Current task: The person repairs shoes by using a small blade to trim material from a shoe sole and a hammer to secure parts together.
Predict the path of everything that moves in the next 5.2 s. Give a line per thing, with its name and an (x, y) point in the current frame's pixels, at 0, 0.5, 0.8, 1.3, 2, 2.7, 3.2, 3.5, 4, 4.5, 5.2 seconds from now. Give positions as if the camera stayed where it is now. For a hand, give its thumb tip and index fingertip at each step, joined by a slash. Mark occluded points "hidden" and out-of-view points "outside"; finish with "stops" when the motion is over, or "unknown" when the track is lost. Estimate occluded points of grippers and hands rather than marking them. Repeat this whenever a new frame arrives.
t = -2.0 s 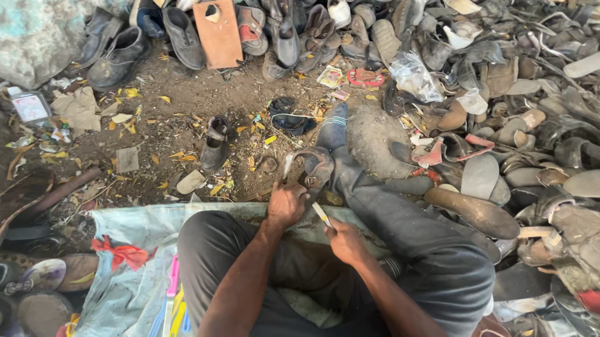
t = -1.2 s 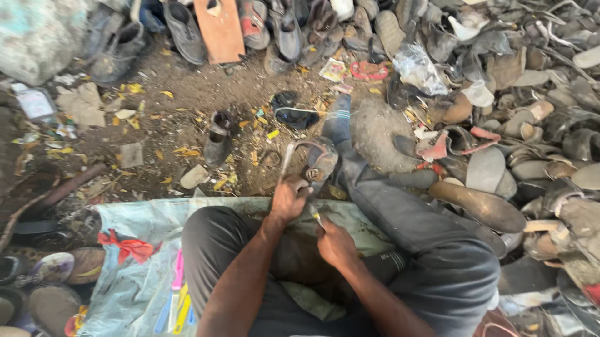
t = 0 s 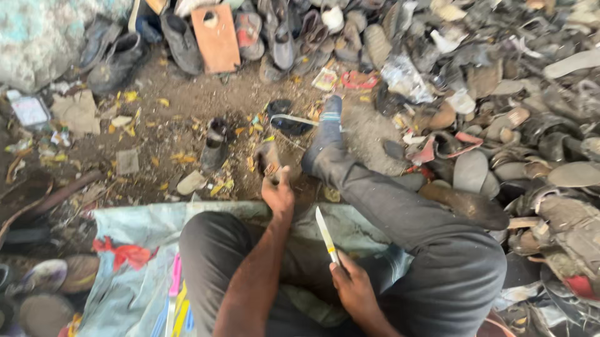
small knife with yellow-banded handle: (330, 247) (322, 237) (318, 226) (305, 249) (298, 244) (311, 207) (317, 218) (307, 211) (317, 224) (323, 238) (338, 218)
worn brown buckled sandal: (274, 167) (300, 180) (294, 179) (287, 178) (281, 181) (283, 186) (277, 194) (287, 205) (249, 239) (195, 233) (306, 197)
left hand: (286, 168)/(283, 175) (305, 174)/(304, 184) (296, 172)/(299, 175) (283, 170)/(286, 174) (278, 167)/(281, 173) (279, 202)/(272, 196) (281, 219)/(275, 217) (282, 228)/(275, 225) (276, 250)/(269, 252) (243, 247)/(237, 252) (309, 206)/(305, 202)
right hand: (332, 267)/(329, 254) (322, 246)/(322, 246) (318, 237)/(320, 227) (304, 262)/(308, 244) (292, 261)/(297, 243) (320, 224)/(311, 202) (335, 237)/(323, 218) (323, 226)/(320, 224) (329, 240)/(318, 222) (333, 263)/(327, 235) (335, 235)/(342, 218)

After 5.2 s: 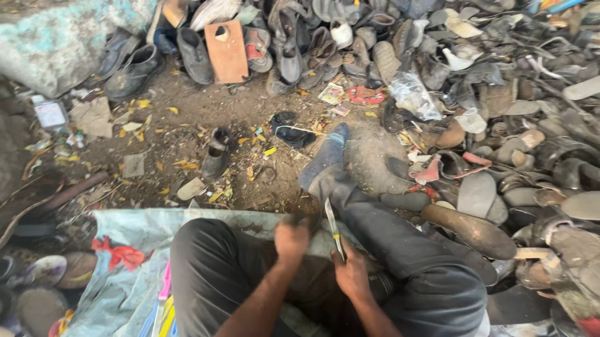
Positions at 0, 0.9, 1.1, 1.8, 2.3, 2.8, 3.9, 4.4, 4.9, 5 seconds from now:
small knife with yellow-banded handle: (336, 234) (331, 224) (321, 223) (309, 225) (322, 226) (310, 227) (290, 222) (284, 223) (280, 217) (281, 216)
worn brown buckled sandal: (304, 210) (219, 204) outside hidden hidden hidden hidden hidden hidden hidden
small dark strap shoe: (217, 154) (217, 154) (217, 154) (230, 153) (277, 188) (270, 186) (270, 185) stops
left hand: (306, 219)/(303, 215) (195, 234)/(201, 222) (115, 218)/(112, 206) (247, 174)/(236, 173) (275, 190)/(270, 176) (283, 199)/(272, 188) (282, 191)/(275, 191) stops
right hand: (332, 251)/(340, 234) (328, 245)/(334, 228) (319, 242)/(326, 225) (310, 242)/(317, 227) (319, 247)/(328, 230) (310, 243)/(316, 226) (294, 244)/(297, 222) (287, 234)/(283, 232) (279, 229)/(276, 232) (280, 229)/(276, 229)

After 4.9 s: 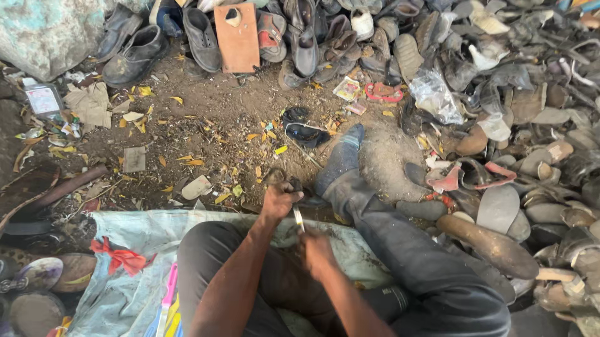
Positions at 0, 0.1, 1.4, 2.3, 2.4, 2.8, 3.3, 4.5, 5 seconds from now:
small knife with yellow-banded handle: (300, 224) (301, 222) (327, 243) (323, 266) (319, 257) (311, 254) (321, 247) (328, 246) (334, 244)
small dark strap shoe: (295, 191) (297, 191) (315, 213) (322, 218) (321, 215) (319, 213) (324, 217) (319, 207) (317, 207)
left hand: (300, 196)/(295, 197) (301, 195)/(296, 195) (321, 224)/(314, 221) (328, 214)/(317, 223) (328, 213)/(320, 222) (322, 207)/(318, 206) (315, 228)/(319, 223) (330, 206)/(326, 204) (333, 207)/(326, 211)
right hand: (299, 237)/(296, 240) (300, 236)/(295, 236) (326, 256)/(322, 249) (317, 275)/(321, 261) (316, 269)/(319, 260) (304, 268)/(311, 258) (314, 259)/(314, 254) (325, 256)/(327, 241) (332, 260)/(337, 238)

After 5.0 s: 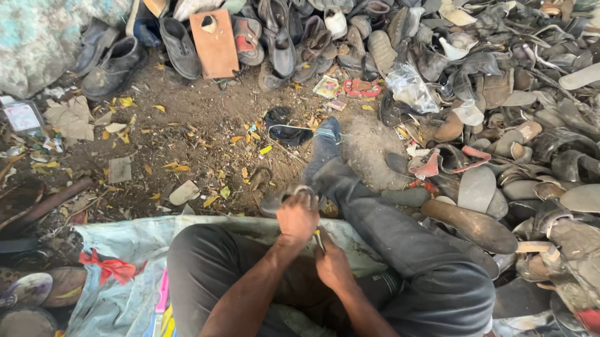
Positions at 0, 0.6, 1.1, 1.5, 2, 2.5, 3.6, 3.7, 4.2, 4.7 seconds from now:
small knife with yellow-banded handle: (318, 235) (319, 227) (319, 228) (324, 225) (323, 223) (319, 224) (313, 236) (317, 233) (308, 254) (299, 261)
small dark strap shoe: (296, 198) (307, 199) (301, 199) (311, 205) (309, 200) (308, 201) (310, 194) (314, 195) (310, 195) (303, 206)
left hand: (314, 198)/(308, 203) (291, 207)/(297, 201) (307, 216)/(304, 209) (310, 222)/(309, 207) (299, 210)/(301, 207) (299, 213)/(300, 211) (311, 206)/(313, 205) (314, 206)/(313, 205) (316, 209)/(317, 204) (297, 198)/(298, 203)
right hand: (317, 250)/(320, 229) (318, 239)/(320, 224) (316, 239)/(317, 225) (321, 237)/(324, 221) (322, 235)/(324, 219) (319, 236)/(320, 221) (311, 247)/(313, 234) (315, 246)/(316, 232) (305, 268)/(307, 260) (292, 278)/(300, 266)

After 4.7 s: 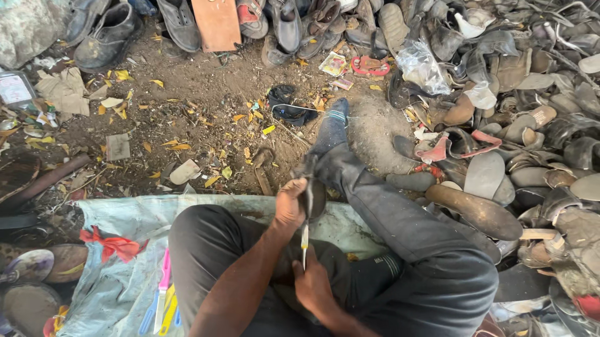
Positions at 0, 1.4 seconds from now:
small knife with yellow-banded handle: (305, 244) (322, 199)
left hand: (304, 181)/(305, 186) (300, 191)/(290, 191)
right hand: (297, 261)/(306, 249) (326, 210)/(326, 196)

